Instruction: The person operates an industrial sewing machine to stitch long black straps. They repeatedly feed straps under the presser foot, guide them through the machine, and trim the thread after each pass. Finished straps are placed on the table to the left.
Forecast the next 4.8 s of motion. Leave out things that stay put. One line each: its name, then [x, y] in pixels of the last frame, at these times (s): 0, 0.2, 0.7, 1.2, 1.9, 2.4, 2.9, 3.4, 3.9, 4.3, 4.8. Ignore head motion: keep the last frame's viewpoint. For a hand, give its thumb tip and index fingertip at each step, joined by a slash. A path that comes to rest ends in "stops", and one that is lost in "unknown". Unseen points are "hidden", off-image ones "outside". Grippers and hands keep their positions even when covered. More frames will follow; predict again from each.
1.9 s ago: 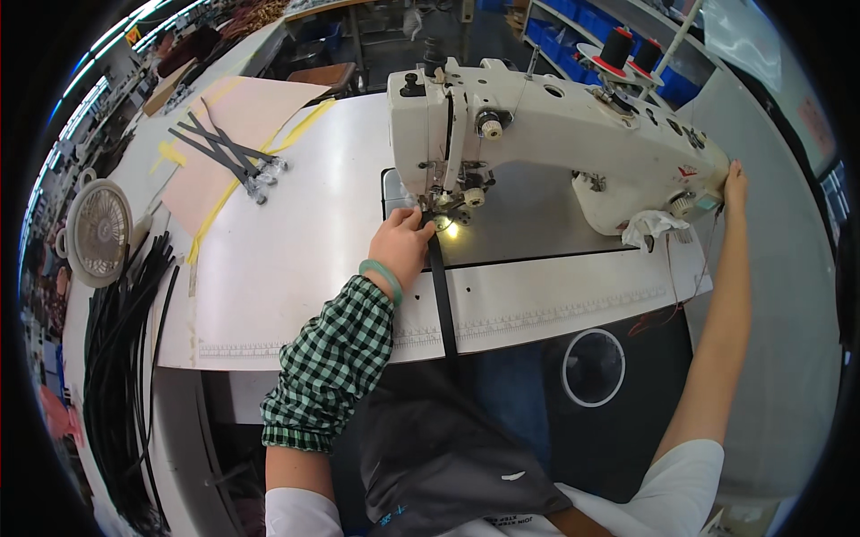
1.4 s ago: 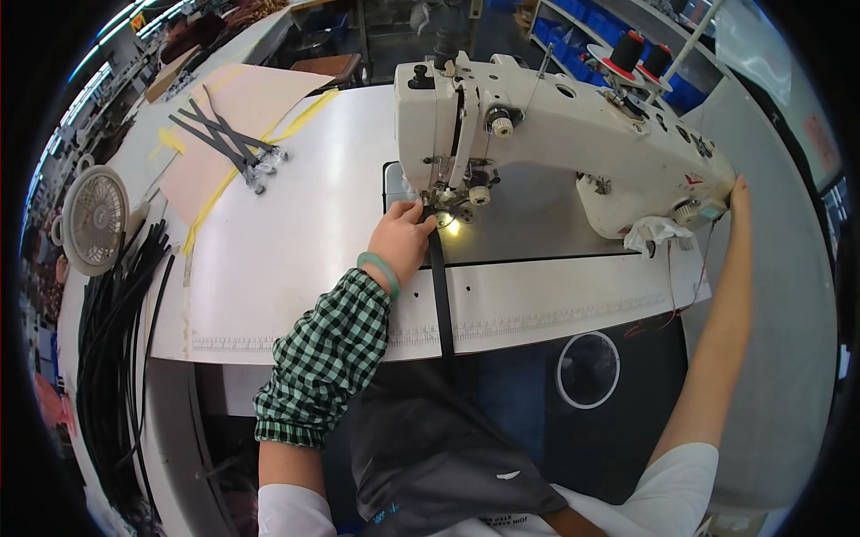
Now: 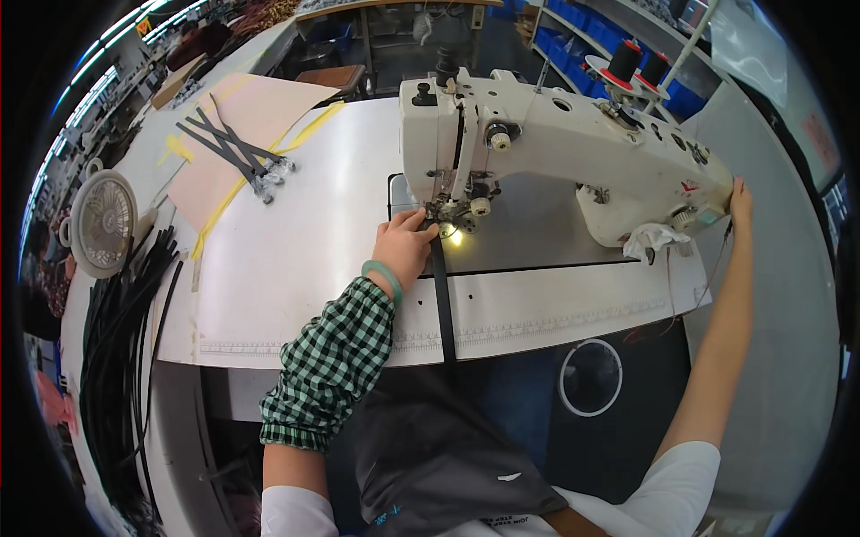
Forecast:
long black strap: [445, 311] [451, 311] [454, 311] [455, 318] [444, 309] [454, 316] [454, 316] [448, 331] [443, 336] [436, 332] [435, 345]
long black strap: hidden hidden hidden hidden hidden [363, 144] [385, 147] [391, 164] [380, 153] [219, 154] [109, 334]
thread snips on a red cord: [728, 230] [711, 237] [631, 268] [474, 328] [500, 299] [507, 264] [436, 212] [476, 308] stops
left hand: [419, 246]/[434, 228] [429, 245]/[442, 225] [430, 255]/[440, 243] [431, 260]/[437, 245] [439, 172]/[427, 144] [379, 203]/[371, 183] [400, 252]/[401, 230] [402, 253]/[401, 230] [391, 244]/[387, 219] [127, 249]/[132, 233] [87, 410]/[87, 397]
right hand: [737, 178]/[735, 184] [736, 207]/[728, 210] [618, 244]/[615, 238] [459, 326]/[452, 313] [474, 307]/[465, 280] [487, 260]/[492, 255] [442, 239]/[438, 225] [458, 296]/[447, 286] [460, 299]/[450, 292] stops

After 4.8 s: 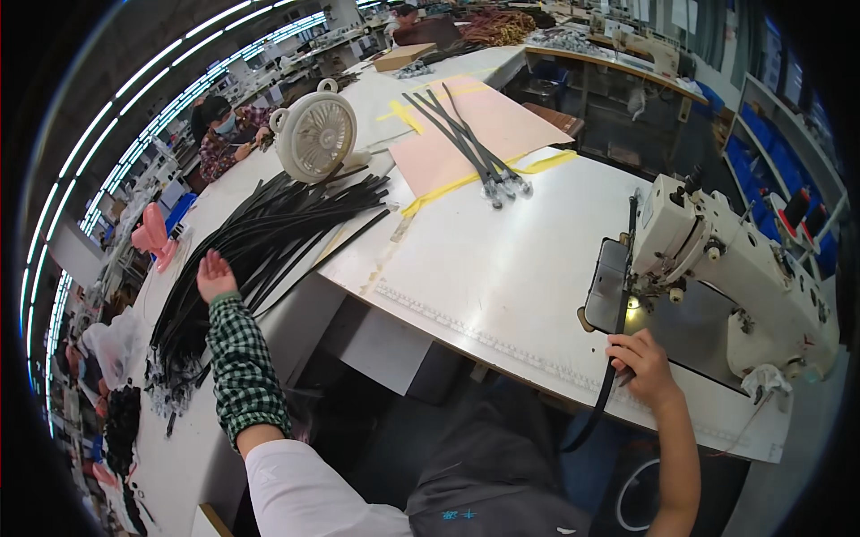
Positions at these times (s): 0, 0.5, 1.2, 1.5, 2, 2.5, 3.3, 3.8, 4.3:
long black strap: [609, 380] [627, 381] [631, 374] [633, 372] [634, 373] [626, 374] [638, 324] [639, 309] [638, 298]
thread snips on a red cord: [626, 377] [617, 376] [613, 379] [611, 379] [611, 379] [616, 379] [617, 379] [623, 369] [640, 364]
left hand: [201, 263]/[208, 254] [587, 324]/[595, 315] [611, 325]/[621, 306] [605, 325]/[615, 306] [606, 326]/[617, 306] [608, 326]/[621, 305] [608, 326]/[620, 307] [608, 330]/[621, 307] [609, 315]/[616, 309]
right hand: [619, 362]/[616, 351] [611, 363]/[610, 356] [610, 366]/[611, 361] [604, 367]/[606, 358] [607, 367]/[609, 361] [609, 367]/[610, 361] [610, 368]/[611, 359] [622, 354]/[620, 347] [639, 353]/[641, 344]

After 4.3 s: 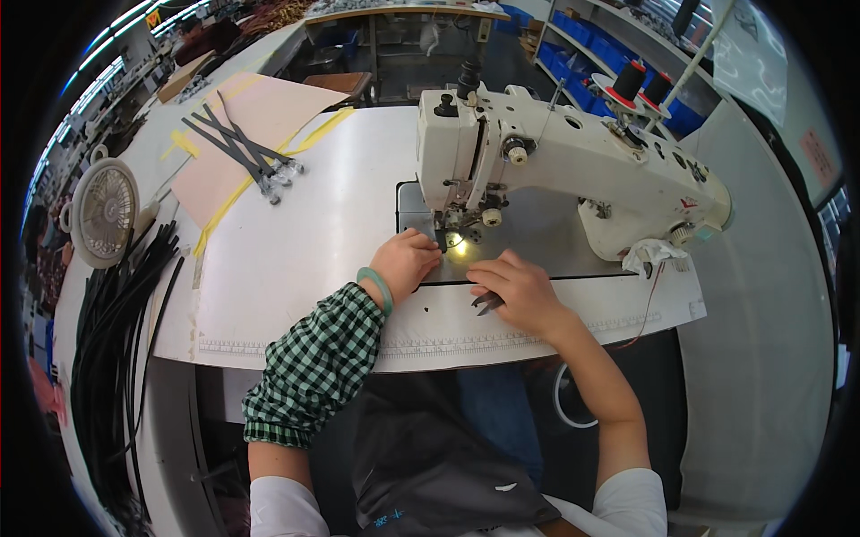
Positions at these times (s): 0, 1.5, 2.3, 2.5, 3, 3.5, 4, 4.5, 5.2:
long black strap: [442, 242] [413, 184] [413, 184] [408, 184] [383, 150] [360, 164] stops
thread snips on a red cord: [488, 301] [722, 238] [715, 256] [726, 247] [714, 253] [718, 252] [715, 248] [712, 244] [705, 253]
left hand: [433, 263]/[438, 254] [424, 214]/[425, 217] [428, 217]/[435, 208] [426, 217]/[432, 207] [421, 227]/[410, 219] [428, 236]/[426, 234] [427, 234]/[426, 227] stops
right hand: [482, 290]/[478, 280] [731, 194]/[731, 197] [734, 214]/[734, 215] [733, 197]/[733, 199] [729, 213]/[722, 216] [729, 211]/[722, 218] [728, 221]/[721, 220] [733, 208]/[727, 212] [727, 218]/[720, 222]

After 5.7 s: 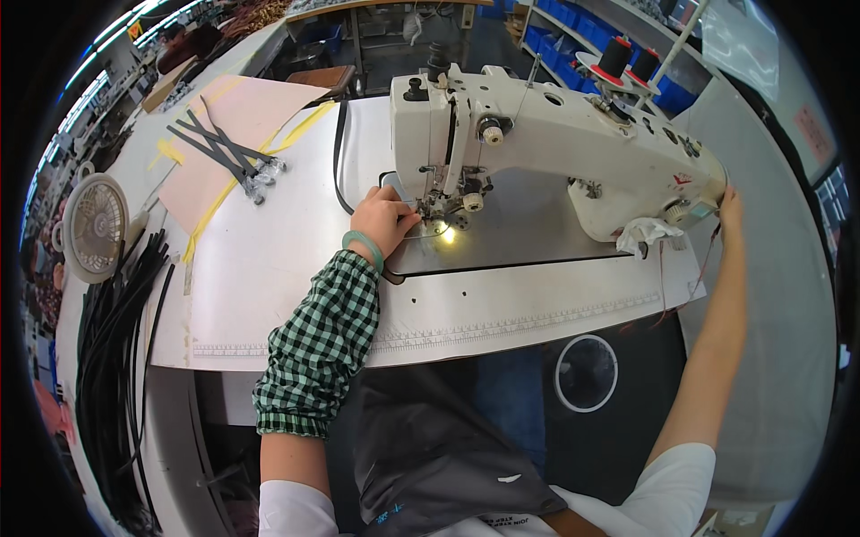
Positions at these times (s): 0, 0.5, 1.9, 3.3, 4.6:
long black strap: [336, 158] [340, 194] [356, 268] [458, 344] [452, 304]
thread snips on a red cord: [716, 231] [705, 234] [487, 292] [467, 321] [470, 319]
left hand: [415, 219]/[409, 214] [431, 263]/[424, 257] [445, 325]/[441, 316] [454, 391]/[448, 376] [432, 270]/[434, 239]
right hand: [728, 180]/[727, 181] [722, 193]/[716, 195] [481, 283]/[468, 271] [452, 317]/[447, 309] [460, 314]/[446, 305]

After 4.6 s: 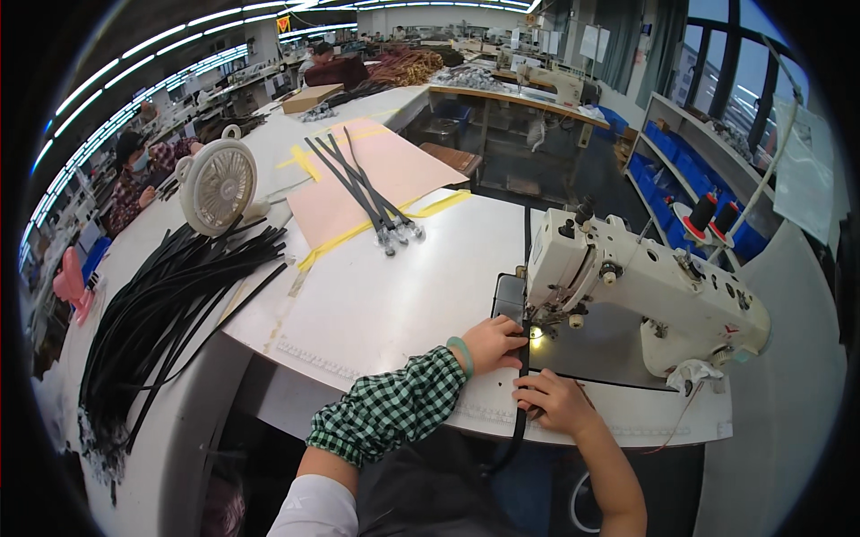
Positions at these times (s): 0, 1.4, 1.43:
long black strap: [523, 396] [520, 377] [519, 378]

